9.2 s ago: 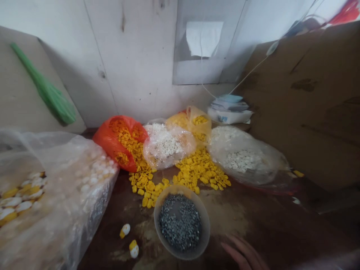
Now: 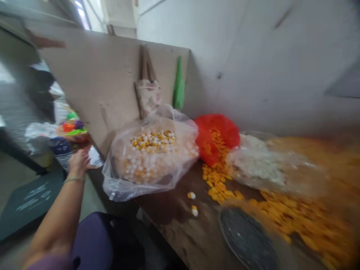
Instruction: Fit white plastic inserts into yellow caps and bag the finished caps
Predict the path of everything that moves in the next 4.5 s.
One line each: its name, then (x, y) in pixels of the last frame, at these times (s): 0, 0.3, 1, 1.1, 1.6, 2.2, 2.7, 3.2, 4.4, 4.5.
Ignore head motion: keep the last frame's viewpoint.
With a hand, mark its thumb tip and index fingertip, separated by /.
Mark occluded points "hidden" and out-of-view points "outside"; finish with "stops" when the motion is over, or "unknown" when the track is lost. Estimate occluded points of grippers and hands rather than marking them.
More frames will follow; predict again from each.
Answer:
yellow plastic cap: hidden hidden hidden hidden (282, 253) (268, 238) (270, 247) (288, 266) (277, 240) (272, 232)

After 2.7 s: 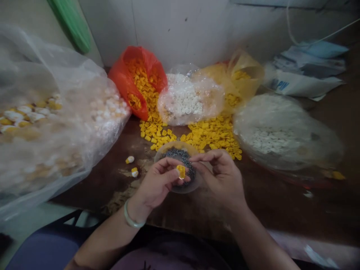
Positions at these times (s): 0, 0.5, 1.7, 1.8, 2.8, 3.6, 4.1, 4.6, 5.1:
yellow plastic cap: (181, 172) (191, 179) (186, 162) (183, 158) (184, 158) (188, 170) (179, 156) (183, 161) (188, 166)
yellow plastic shell piece: hidden hidden hidden hidden hidden (191, 166) (209, 166) stops
left hand: (183, 171)/(180, 166) (196, 177)/(188, 174) (185, 159)/(183, 155) (182, 156)/(180, 152) (182, 156)/(182, 152) (189, 168)/(185, 162) (180, 155)/(177, 150) (183, 159)/(181, 155) (189, 169)/(182, 160)
right hand: (194, 162)/(198, 162) (199, 170)/(191, 171) (268, 144)/(261, 142) (258, 140)/(252, 138) (213, 157)/(209, 156) (197, 170)/(192, 164) (214, 159)/(208, 157) (206, 146)/(202, 146) (194, 168)/(192, 164)

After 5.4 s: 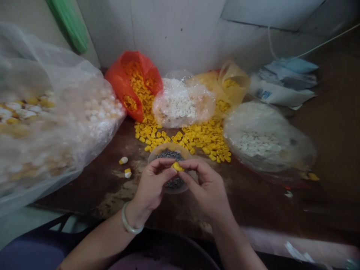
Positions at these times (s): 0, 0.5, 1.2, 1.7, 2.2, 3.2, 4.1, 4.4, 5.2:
yellow plastic cap: (177, 167) (175, 170) (162, 168) (141, 158) (153, 164) (180, 180) (178, 179) (177, 180) (155, 156)
white plastic insert: hidden hidden hidden hidden hidden (187, 177) (184, 178) (181, 178) (157, 156)
left hand: (179, 169)/(172, 161) (179, 172)/(172, 163) (162, 167)/(159, 159) (144, 161)/(140, 154) (156, 167)/(152, 158) (180, 180)/(180, 176) (178, 178)/(182, 178) (173, 177)/(179, 180) (157, 155)/(158, 153)
right hand: (181, 171)/(179, 167) (178, 175)/(177, 157) (203, 164)/(200, 160) (231, 144)/(227, 143) (255, 146)/(254, 149) (189, 181)/(188, 177) (187, 179)/(181, 172) (177, 181)/(176, 175) (164, 159)/(159, 145)

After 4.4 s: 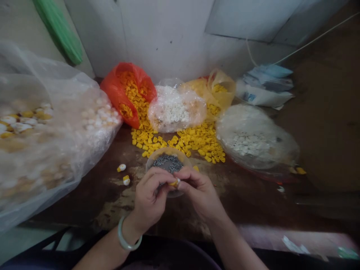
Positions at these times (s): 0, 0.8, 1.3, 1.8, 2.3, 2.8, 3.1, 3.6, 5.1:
yellow plastic cap: (174, 183) (152, 161) (145, 150) (146, 151) (155, 161) (155, 163) (153, 163) (132, 174) (127, 171)
white plastic insert: (178, 181) (156, 161) (144, 150) (149, 150) (160, 159) (160, 162) (158, 162) hidden (129, 171)
left hand: (170, 181)/(176, 182) (154, 160)/(155, 157) (145, 149)/(146, 146) (147, 152)/(146, 149) (162, 163)/(157, 157) (162, 167)/(156, 160) (163, 167)/(156, 160) (134, 174)/(133, 171) (166, 177)/(164, 174)
right hand: (174, 183)/(173, 178) (161, 163)/(156, 150) (173, 121)/(172, 120) (175, 120)/(174, 122) (166, 161)/(161, 158) (166, 162)/(157, 159) (166, 161)/(158, 158) (178, 165)/(175, 156) (171, 167)/(170, 172)

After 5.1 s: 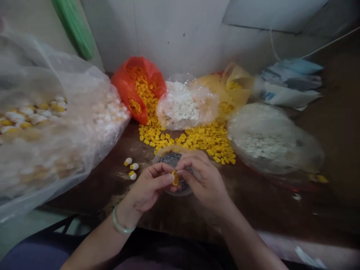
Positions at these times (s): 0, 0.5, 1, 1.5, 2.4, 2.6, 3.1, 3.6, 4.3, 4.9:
yellow plastic cap: (175, 178) (187, 174) (199, 173) (193, 169) (194, 171) (188, 165) (190, 167) (189, 166) (184, 160) (185, 160)
yellow plastic shell piece: (204, 169) (204, 169) (204, 169) (204, 169) hidden hidden (202, 168) (194, 163) (200, 165) (206, 166)
left hand: (175, 176)/(173, 173) (189, 173)/(182, 169) (203, 177)/(191, 166) (195, 170)/(189, 162) (194, 171)/(189, 164) (188, 166)/(184, 159) (191, 169)/(185, 160) (192, 168)/(186, 160) (186, 162)/(181, 156) (185, 162)/(181, 156)
right hand: (181, 166)/(180, 171) (194, 170)/(181, 168) (260, 152)/(252, 146) (253, 152)/(247, 148) (212, 168)/(213, 169) (210, 168)/(210, 167) (205, 170)/(201, 166) (195, 167)/(194, 162) (205, 169)/(200, 167) (203, 150)/(200, 150)

